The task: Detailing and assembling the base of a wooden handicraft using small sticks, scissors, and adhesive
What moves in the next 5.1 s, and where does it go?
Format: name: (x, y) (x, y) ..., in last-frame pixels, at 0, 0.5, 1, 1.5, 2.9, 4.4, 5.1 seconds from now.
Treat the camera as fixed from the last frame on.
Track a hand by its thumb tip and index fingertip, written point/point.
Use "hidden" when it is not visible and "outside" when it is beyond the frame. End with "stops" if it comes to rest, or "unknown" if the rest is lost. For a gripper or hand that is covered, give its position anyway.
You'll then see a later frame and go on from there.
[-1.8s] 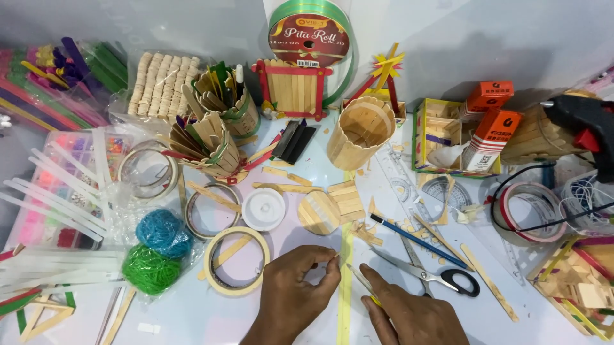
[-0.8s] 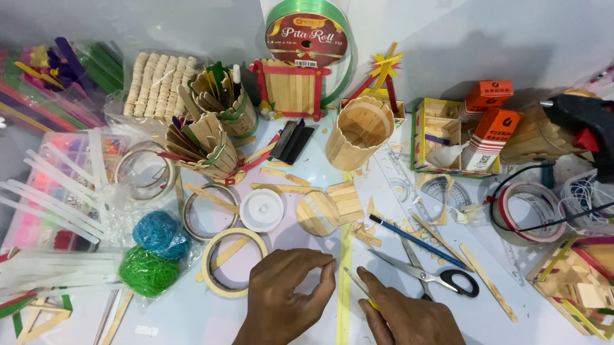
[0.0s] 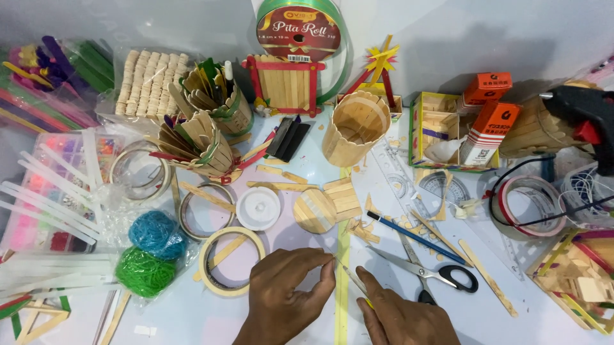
left hand: (332, 258)/(329, 259) (332, 259)/(330, 263) (331, 259)/(330, 264) (332, 259)/(331, 265) (324, 258)/(333, 244) (308, 250)/(332, 247) (311, 248)/(332, 249)

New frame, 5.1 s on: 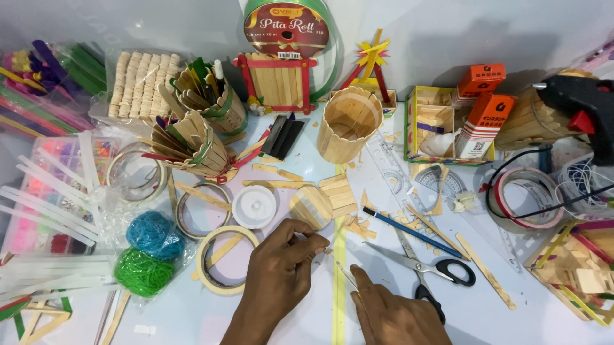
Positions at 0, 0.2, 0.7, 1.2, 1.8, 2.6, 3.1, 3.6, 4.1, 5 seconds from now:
yellow utility knife: (362, 295) (361, 294) (360, 295) (359, 295) (358, 295) (374, 260) (370, 254) (369, 260) (371, 257) (374, 261)
thin wooden stick piece: (339, 263) (339, 263) (341, 265) (341, 266) (341, 265) (322, 251) (336, 257) (318, 251) (323, 251) (338, 241)
thin wooden stick piece: hidden hidden hidden hidden hidden hidden hidden (335, 257) (332, 258) (342, 268)
left hand: (306, 245)/(327, 245) (307, 249)/(323, 238) (334, 250)/(332, 249) (334, 250)/(333, 247) (332, 251)/(331, 250) (305, 237)/(307, 239) (324, 248)/(325, 242) (302, 234)/(300, 226) (309, 239)/(308, 230) (329, 251)/(331, 254)
right hand: (355, 297)/(356, 266) (355, 298)/(356, 266) (353, 299)/(357, 266) (352, 299)/(356, 265) (352, 299)/(354, 265) (365, 269)/(361, 267) (345, 268)/(345, 276) (354, 271)/(357, 280) (346, 266)/(344, 267) (371, 259)/(342, 258)

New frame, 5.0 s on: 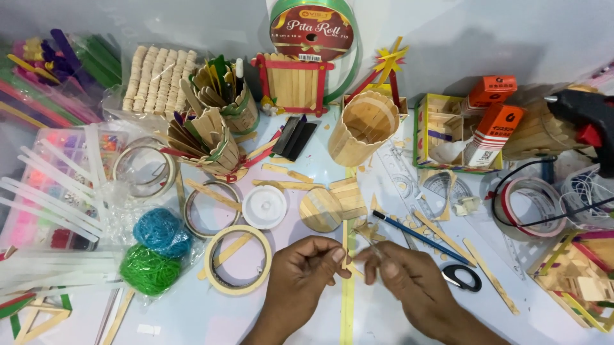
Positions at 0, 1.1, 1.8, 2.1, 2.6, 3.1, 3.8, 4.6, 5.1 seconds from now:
yellow utility knife: (389, 264) (392, 271) (392, 273) (391, 273) (390, 271) (404, 258) (401, 264) stops
thin wooden stick piece: (345, 243) (349, 247) (350, 249) (349, 249) (348, 248) (353, 251) (363, 260) (361, 262) (360, 264)
left hand: (341, 253)/(342, 256) (344, 260)/(348, 257) (346, 263)/(350, 260) (345, 264)/(348, 258) (344, 263)/(346, 256) (350, 266)/(352, 261) (357, 275)/(361, 257) (356, 277)/(360, 261) (356, 278)/(361, 263)
right hand: (388, 261)/(354, 260) (368, 270)/(357, 248) (368, 270)/(357, 252) (364, 270)/(357, 250) (361, 269)/(356, 248) (388, 257)/(371, 248) (382, 259)/(367, 255) (381, 261)/(366, 250) (381, 265)/(363, 251)

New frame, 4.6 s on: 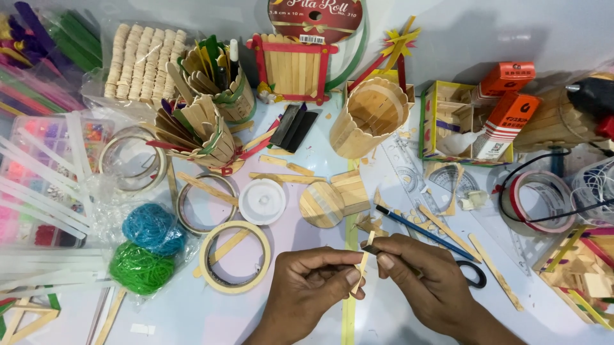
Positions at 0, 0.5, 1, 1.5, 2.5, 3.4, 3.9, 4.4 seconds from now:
right hand: (386, 261)/(368, 249) (384, 265)/(366, 249) (384, 268)/(368, 249) (383, 269)/(363, 249) (380, 274)/(363, 249) (377, 274)/(359, 260) (377, 277)/(360, 258) (381, 272)/(361, 257)

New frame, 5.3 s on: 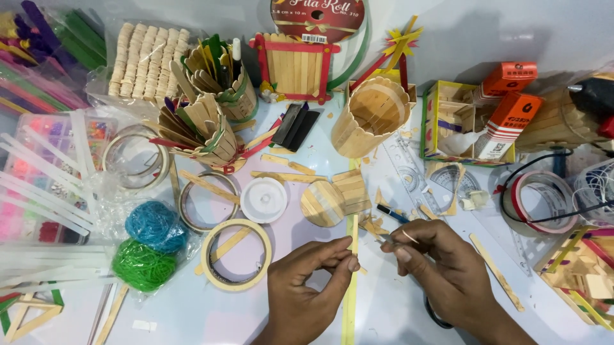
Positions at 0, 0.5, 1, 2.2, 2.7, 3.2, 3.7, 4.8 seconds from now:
yellow utility knife: (420, 257) (411, 259) (405, 262) (405, 267) (405, 269) (405, 272) (406, 274) (421, 277)
thin wooden stick piece: (355, 242) (361, 249) (362, 253) (363, 261) (363, 261) (363, 260) (363, 259) (356, 246)
left hand: (355, 260)/(350, 240) (359, 272)/(359, 248) (360, 275)/(361, 249) (359, 282)/(362, 258) (359, 282)/(363, 261) (360, 281)/(362, 256) (358, 278)/(362, 254) (355, 264)/(353, 244)
right hand: (404, 254)/(396, 239) (395, 257)/(386, 244) (387, 261)/(379, 247) (385, 264)/(377, 257) (384, 267)/(378, 261) (383, 270)/(375, 266) (380, 272)/(372, 268) (403, 279)/(401, 271)

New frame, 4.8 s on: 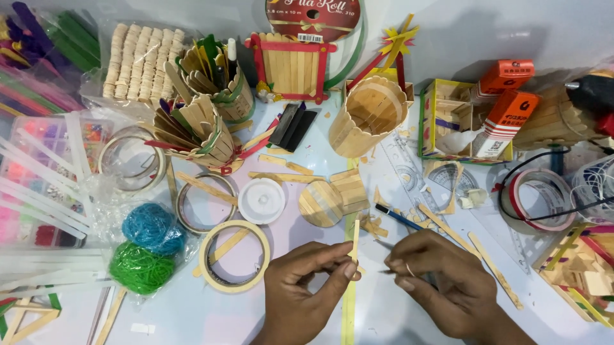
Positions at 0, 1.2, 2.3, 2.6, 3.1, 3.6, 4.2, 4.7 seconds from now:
yellow utility knife: (420, 277) (398, 275) (402, 272) (416, 256) (411, 260) (394, 265) (379, 273) (392, 252)
thin wooden stick piece: (355, 246) (364, 255) (358, 247) (354, 246) (357, 249) (346, 240) (307, 225) (327, 232)
thin wooden stick piece: (361, 268) (361, 268) (361, 268) (361, 268) (361, 268) (361, 268) (339, 255) (350, 240)
left hand: (354, 265)/(352, 244) (358, 277)/(362, 255) (357, 271)/(353, 248) (353, 263)/(346, 241) (355, 265)/(353, 242) (351, 259)/(340, 226) (315, 242)/(307, 226) (332, 251)/(326, 233)
right hand: (402, 279)/(399, 271) (375, 280)/(368, 267) (378, 273)/(369, 260) (391, 248)/(384, 234) (395, 251)/(386, 240) (384, 242)/(376, 237) (355, 267)/(361, 265) (364, 257)/(367, 255)

